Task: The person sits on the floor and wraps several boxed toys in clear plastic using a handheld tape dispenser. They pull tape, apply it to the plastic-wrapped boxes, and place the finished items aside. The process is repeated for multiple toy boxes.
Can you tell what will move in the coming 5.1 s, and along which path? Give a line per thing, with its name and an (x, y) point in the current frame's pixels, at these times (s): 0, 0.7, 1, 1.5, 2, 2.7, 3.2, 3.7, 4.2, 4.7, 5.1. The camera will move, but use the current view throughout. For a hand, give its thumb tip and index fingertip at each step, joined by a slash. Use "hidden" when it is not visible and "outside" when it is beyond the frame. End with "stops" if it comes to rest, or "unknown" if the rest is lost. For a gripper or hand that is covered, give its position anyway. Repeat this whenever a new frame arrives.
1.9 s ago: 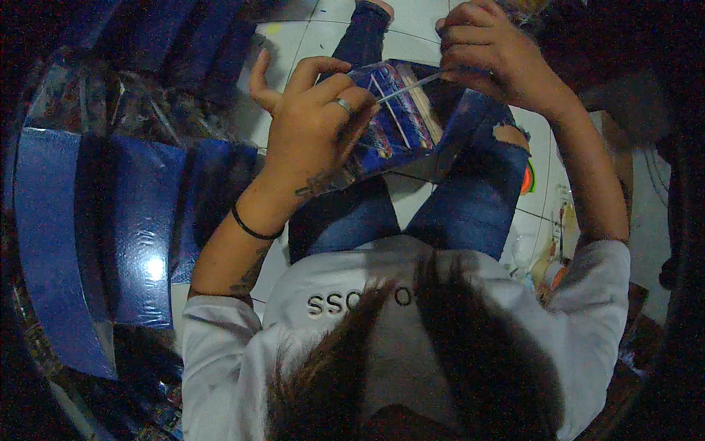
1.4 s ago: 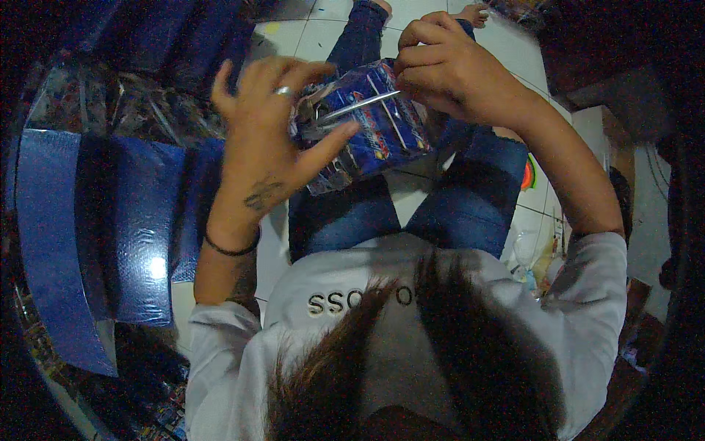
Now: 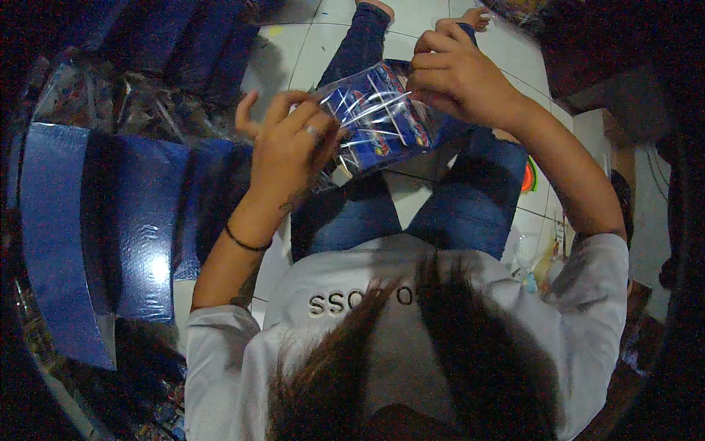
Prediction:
blue toy truck in clear plastic: (374, 121) (373, 132) (392, 130) (388, 123) (373, 124) (401, 119) (405, 117) (400, 118) (403, 109) (389, 103) (393, 97)
green and orange tape dispenser: (529, 175) (529, 175) (529, 175) (529, 175) (529, 175) (529, 175) (553, 159) (290, 127) (230, 176) (384, 256) (397, 233)
left hand: (343, 134)/(335, 124) (375, 103)/(370, 102) (378, 111)/(370, 95) (357, 130)/(349, 121) (328, 145)/(325, 135) (385, 190)/(383, 133) (395, 189)/(396, 139) (384, 179)/(386, 138) (386, 184)/(389, 149) (384, 163)/(383, 120) (375, 156)/(373, 111)
right hand: (426, 106)/(413, 89) (418, 109)/(403, 94) (408, 107)/(396, 93) (445, 94)/(438, 79) (371, 162)/(355, 132) (501, 142)/(517, 119) (556, 154)/(548, 150) (341, 36)/(348, 19) (326, 63)/(330, 47) (470, 235)/(467, 186) (423, 220)/(425, 183)

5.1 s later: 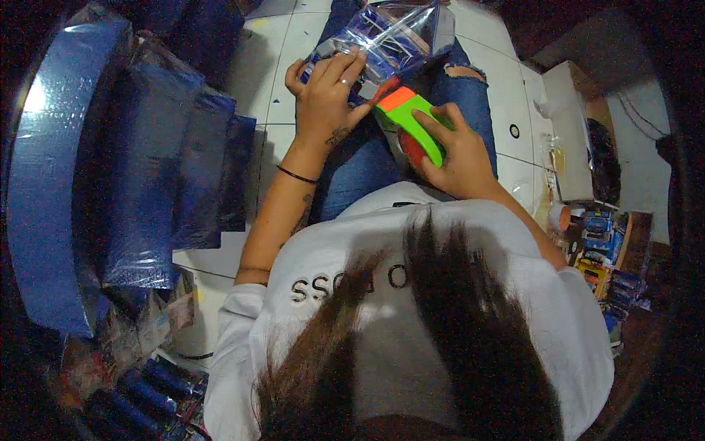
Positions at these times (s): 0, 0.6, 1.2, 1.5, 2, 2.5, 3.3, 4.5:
blue toy truck in clear plastic: (380, 46) (377, 55) (373, 52) (413, 64) hidden hidden hidden hidden
green and orange tape dispenser: (412, 126) (509, 131) (523, 115) stops
left hand: (369, 104)/(364, 58) (355, 135)/(369, 109) (261, 60)/(234, 36) outside unknown
right hand: (424, 158)/(421, 120) (515, 132)/(519, 131) (410, 19)/(383, 26) (470, 57)/(447, 55) unknown

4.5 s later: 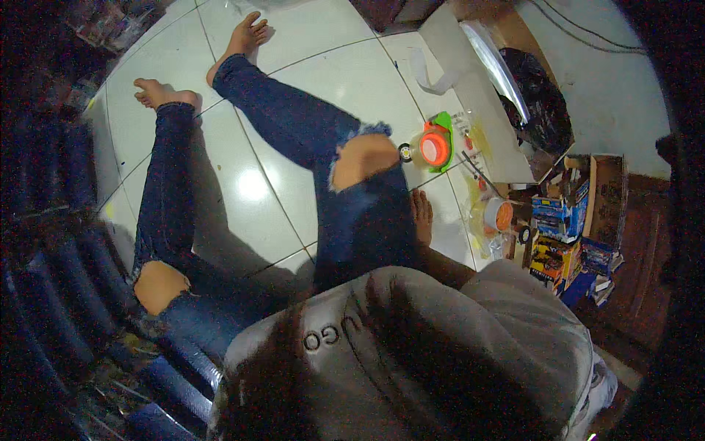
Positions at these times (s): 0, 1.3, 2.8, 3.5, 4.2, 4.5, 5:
orange and yellow wooden toy truck in clear plastic: hidden hidden (85, 18) (124, 148) (83, 274) (106, 254) (118, 205)
left hand: (164, 61)/(158, 72) (149, 144)/(103, 140) unknown

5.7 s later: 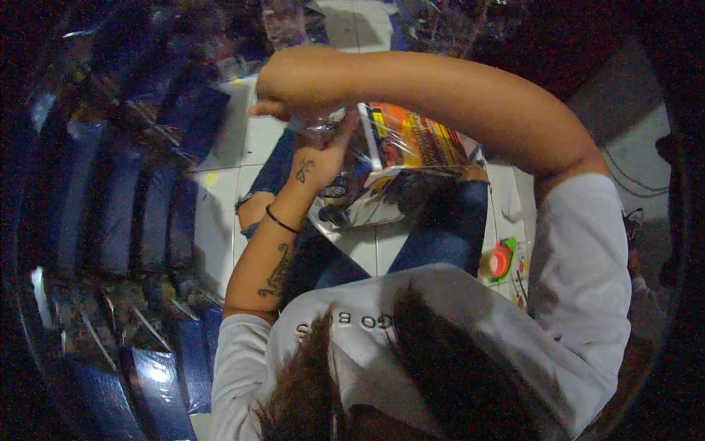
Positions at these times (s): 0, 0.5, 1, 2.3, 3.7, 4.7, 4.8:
orange and yellow wooden toy truck in clear plastic: (397, 160) (338, 148) (320, 154) (405, 172) (414, 149) (420, 167) (416, 166)
left hand: (360, 127)/(337, 98) (225, 129)/(243, 133) (216, 158)/(222, 150) (292, 173)/(311, 158) (451, 190)/(397, 113) (418, 191)/(417, 166) (413, 196)/(414, 173)
right hand: (254, 122)/(287, 105) (382, 60)/(390, 45) (431, 133)/(397, 137) (491, 80)/(493, 56) (458, 141)/(434, 116) (513, 261)/(530, 255) (504, 267)/(516, 267)

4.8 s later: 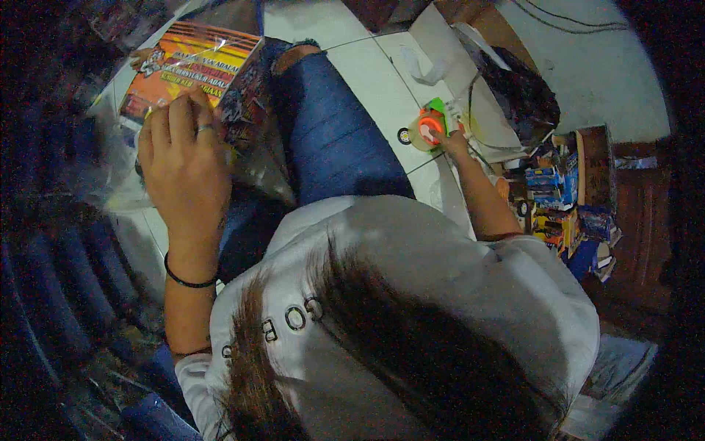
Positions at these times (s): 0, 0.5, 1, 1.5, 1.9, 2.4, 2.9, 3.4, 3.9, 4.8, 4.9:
orange and yellow wooden toy truck in clear plastic: (198, 90) (195, 86) (188, 97) (179, 107) (194, 87) (175, 98) (146, 104) (201, 115) (208, 114) (215, 104) (213, 104)
green and orange tape dispenser: (431, 126) outside (143, 25) (301, 185) (373, 78) (367, 83) hidden hidden hidden (394, 75) (399, 10)
left hand: (213, 118)/(200, 97) (240, 100)/(227, 88) (238, 95)/(224, 85) (232, 109)/(217, 89) (254, 145)/(264, 114) (105, 161)/(102, 150) (32, 112)/(35, 133) (110, 201)/(115, 211) (203, 100)/(198, 94) (206, 108)/(203, 103) (208, 103)/(205, 101)
right hand: (433, 139)/(449, 135) outside (126, 21)/outside (385, 170)/(349, 114) (392, 97)/(390, 72) (237, 174)/(249, 85) (288, 46)/(287, 46) (222, 72)/(198, 55) (213, 86)/(208, 80) (389, 62)/(403, 55) (395, 10)/(408, 4)

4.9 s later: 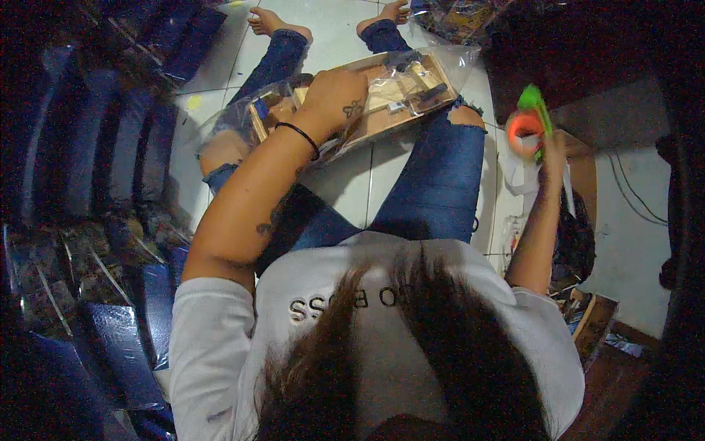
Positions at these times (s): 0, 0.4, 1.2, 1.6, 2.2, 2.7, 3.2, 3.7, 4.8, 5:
orange and yellow wooden toy truck in clear plastic: (355, 105) (348, 108) (350, 107) (353, 108) (345, 116) (376, 115) (385, 128) (385, 147) (386, 118) (385, 110)
green and orange tape dispenser: (530, 126) (371, 44) (430, 166) (419, 168) (477, 151) (477, 151) (477, 151) (477, 151) (480, 162) (495, 139)
left hand: (352, 101)/(349, 97) (361, 97)/(356, 95) (370, 91)/(364, 90) (364, 84)/(358, 80) (366, 61)/(359, 85) (342, 126)/(335, 111) (379, 213)/(347, 115) (376, 231)/(408, 170) (385, 213)/(405, 121) (386, 215)/(409, 122)
right hand: (529, 126)/(538, 125) (365, 22)/(375, 19) (443, 170)/(445, 136) (436, 176)/(441, 150) (415, 140)/(441, 119) (398, 58)/(385, 66) outside (391, 128)/(377, 114) (471, 155)/(483, 149) (508, 125)/(505, 123)

